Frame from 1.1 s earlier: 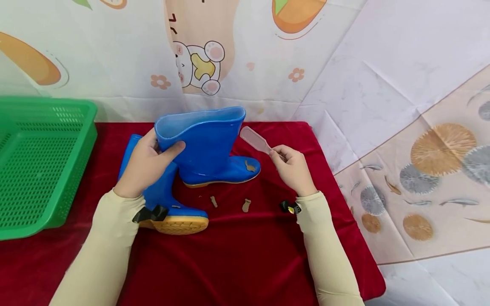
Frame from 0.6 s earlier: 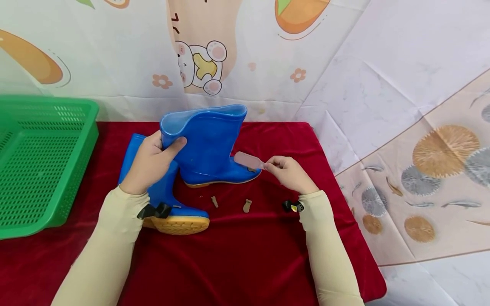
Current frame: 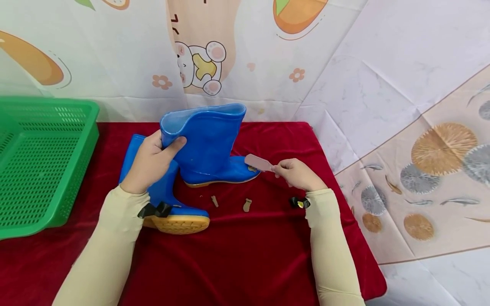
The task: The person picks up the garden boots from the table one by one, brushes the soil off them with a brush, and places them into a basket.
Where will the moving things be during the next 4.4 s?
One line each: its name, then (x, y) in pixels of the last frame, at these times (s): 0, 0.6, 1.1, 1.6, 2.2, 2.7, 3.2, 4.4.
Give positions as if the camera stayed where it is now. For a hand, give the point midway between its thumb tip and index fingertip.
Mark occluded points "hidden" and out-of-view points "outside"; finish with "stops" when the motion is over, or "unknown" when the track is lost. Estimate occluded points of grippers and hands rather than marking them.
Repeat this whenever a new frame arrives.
pink shoe brush: (262, 165) (255, 165) (260, 169) (262, 167) (256, 168) (262, 167) (265, 166) (280, 156)
right hand: (275, 174) (267, 176) (273, 181) (274, 177) (266, 183) (274, 180) (276, 179) (287, 166)

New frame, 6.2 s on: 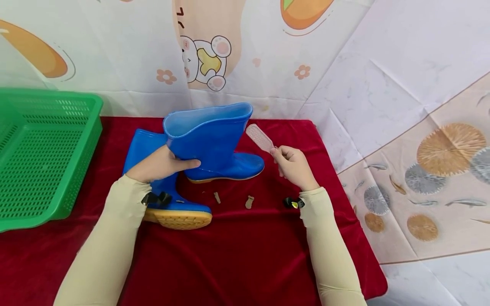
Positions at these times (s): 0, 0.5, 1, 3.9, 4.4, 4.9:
blue rubber boot with yellow sole: (214, 147) (213, 143) (208, 127) hidden outside (4, 154)
left hand: (195, 145) (190, 136) (181, 110) unknown

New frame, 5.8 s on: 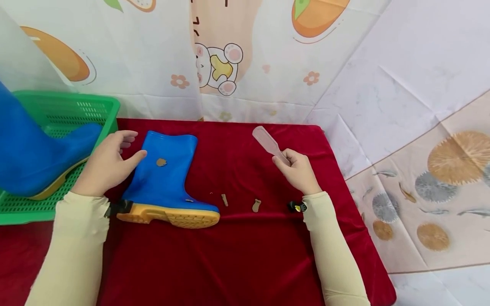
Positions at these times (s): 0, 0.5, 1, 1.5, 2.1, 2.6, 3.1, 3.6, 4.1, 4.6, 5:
blue rubber boot with yellow sole: (164, 182) (164, 182) (164, 182) (164, 181) (166, 173) (192, 147) (205, 154) (203, 159) (193, 157) stops
pink shoe brush: (270, 144) (270, 144) (269, 145) (268, 146) (267, 147) (268, 146) (272, 144) (270, 142) (267, 143) (263, 144) (260, 146)
round brown soil clump: (162, 162) (162, 162) (162, 162) (162, 162) (163, 153) (186, 136) (195, 137) (193, 149) (183, 144) stops
left hand: (135, 141) (136, 145) (137, 160) (129, 162) (136, 160) (159, 141) (178, 149) (177, 146) (167, 138) (147, 127) (145, 129)

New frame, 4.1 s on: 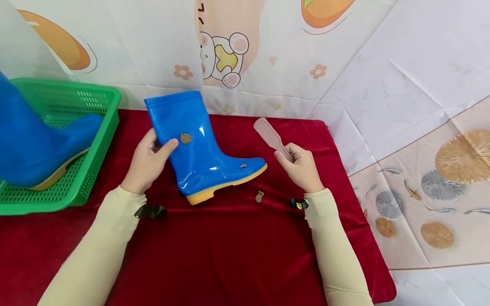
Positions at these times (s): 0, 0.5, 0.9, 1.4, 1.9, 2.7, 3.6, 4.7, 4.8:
pink shoe brush: (272, 138) (268, 139) (264, 141) (255, 140) (240, 164) (255, 168) (252, 166) (259, 154) (255, 161)
left hand: (170, 131) (150, 120) (148, 121) (149, 120) (144, 117) stops
right hand: (278, 157) (276, 159) (273, 159) (264, 157) (253, 177) (270, 178) (268, 176) (274, 167) (270, 171)

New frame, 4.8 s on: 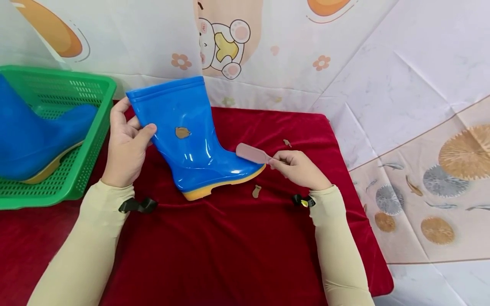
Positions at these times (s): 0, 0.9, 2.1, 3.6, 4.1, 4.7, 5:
pink shoe brush: (256, 156) (268, 137) (191, 148) (203, 145) (214, 148) (224, 141) (235, 143)
round brown soil clump: (182, 133) (183, 132) (185, 132) hidden (196, 133) hidden hidden
left hand: (138, 108) (147, 111) (150, 110) stops
right hand: (271, 166) (279, 152) (206, 164) (213, 157) (225, 160) (234, 155) (245, 155)

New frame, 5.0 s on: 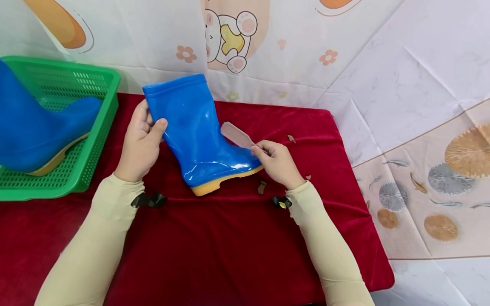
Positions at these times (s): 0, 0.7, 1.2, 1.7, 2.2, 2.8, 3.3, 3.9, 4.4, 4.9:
blue rubber boot with yellow sole: (197, 139) (197, 140) (198, 140) (198, 139) (198, 139) (198, 139) (201, 138) (217, 129) (212, 118) (203, 119)
pink shoe brush: (240, 138) (271, 144) (278, 147) (289, 139) (268, 124) (262, 129) (266, 126) (280, 120) stops
left hand: (157, 103) (157, 104) (158, 104) (156, 104) (158, 106) (158, 107) (160, 106) (173, 85) (166, 58) (163, 51)
right hand: (250, 150) (280, 152) (289, 153) (296, 149) (275, 144) (270, 151) (274, 149) (286, 143) stops

